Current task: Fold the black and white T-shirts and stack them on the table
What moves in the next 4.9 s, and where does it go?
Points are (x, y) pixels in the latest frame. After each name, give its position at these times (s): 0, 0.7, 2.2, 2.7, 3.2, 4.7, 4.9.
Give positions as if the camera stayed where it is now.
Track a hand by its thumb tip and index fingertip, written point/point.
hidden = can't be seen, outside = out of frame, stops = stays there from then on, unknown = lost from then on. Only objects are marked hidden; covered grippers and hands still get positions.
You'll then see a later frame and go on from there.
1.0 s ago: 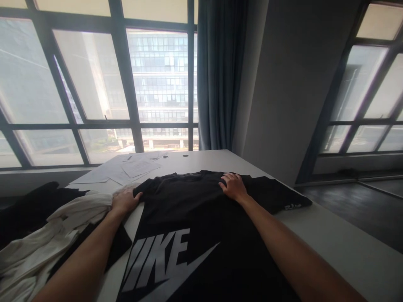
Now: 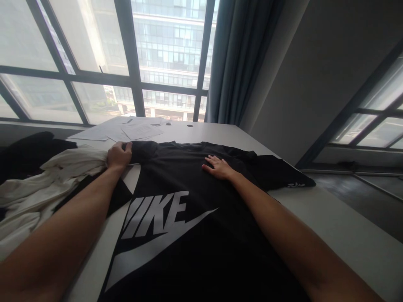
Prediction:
black Nike T-shirt: (192, 210) (191, 210) (189, 212) (190, 208) (208, 209) stops
right hand: (201, 166)/(204, 159) (193, 169)/(195, 159) (194, 178)/(194, 164) (194, 175)/(193, 163) (195, 176)/(194, 164) (200, 164)/(202, 159) (201, 164)/(202, 161)

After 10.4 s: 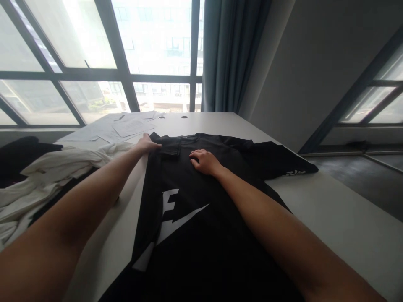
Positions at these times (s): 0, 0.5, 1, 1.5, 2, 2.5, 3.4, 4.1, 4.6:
left hand: (161, 145)/(147, 136) (158, 153)/(154, 153) (150, 153)/(143, 152) (151, 200)/(158, 179) (163, 162)/(161, 153) (185, 145)/(180, 146) (170, 147)/(166, 142) (172, 149)/(170, 144) (179, 156)/(181, 152)
right hand: (191, 161)/(189, 157) (191, 161)/(189, 157) (191, 161)/(188, 158) (192, 159)/(190, 156) (192, 159)/(191, 155) (192, 159)/(191, 155) (192, 159)/(191, 155) (239, 147)/(245, 145) (217, 137)/(221, 127)

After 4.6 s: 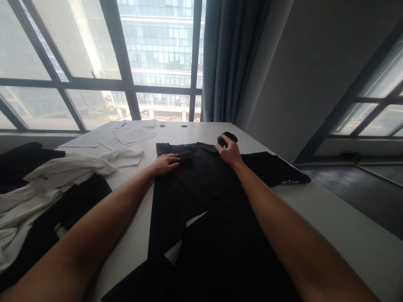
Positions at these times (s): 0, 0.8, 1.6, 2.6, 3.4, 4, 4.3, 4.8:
black Nike T-shirt: (205, 210) (196, 212) (194, 209) (185, 216) (185, 218) (184, 216) (184, 210) (182, 213)
left hand: (179, 164)/(181, 160) (186, 158)/(190, 158) (173, 153)/(168, 143) (168, 156)/(170, 151) (170, 156)/(168, 150) (173, 158)/(166, 154) (180, 161)/(177, 153) (177, 161)/(177, 154)
right hand: (216, 146)/(219, 137) (185, 176)/(179, 169) (199, 182)/(205, 177) (200, 154)/(200, 145) (194, 146)/(198, 139) (176, 167)/(182, 153) (177, 160)/(184, 150) (176, 169)/(176, 156)

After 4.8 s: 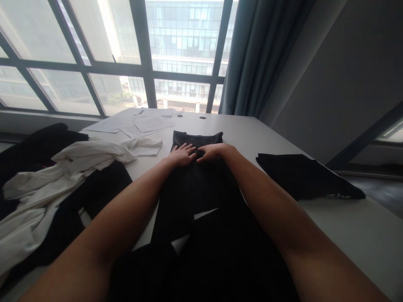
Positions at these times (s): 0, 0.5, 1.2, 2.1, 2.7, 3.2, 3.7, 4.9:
black Nike T-shirt: (198, 210) (201, 197) (201, 193) (204, 172) (206, 185) (208, 192) (211, 200) (208, 209)
left hand: (197, 154)/(197, 147) (201, 157)/(197, 146) (198, 153)/(195, 145) (187, 152)/(185, 149) (179, 208)/(176, 198) (165, 237)/(171, 215) (170, 233)/(169, 230) (187, 263)/(192, 249)
right hand: (196, 163)/(196, 149) (196, 154)/(200, 143) (195, 162)/(200, 149) (210, 162)/(213, 157) (239, 195)/(252, 182) (272, 206)/(285, 200) (266, 206)/(267, 198) (207, 251)/(194, 246)

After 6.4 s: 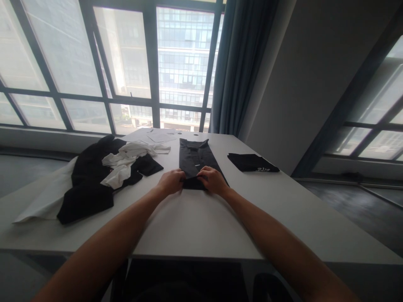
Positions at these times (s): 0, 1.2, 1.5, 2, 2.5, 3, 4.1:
left hand: (181, 182)/(185, 182) (178, 185)/(183, 187) (176, 185)/(181, 187) (177, 185)/(181, 187) (186, 186)/(185, 187) (190, 189)/(192, 180) (189, 187)/(187, 176)
right hand: (199, 178)/(196, 177) (221, 191)/(215, 185) (227, 190)/(219, 187) (220, 186)/(222, 186) (206, 180)/(209, 172) (201, 178)/(203, 171) (195, 187)/(192, 182)

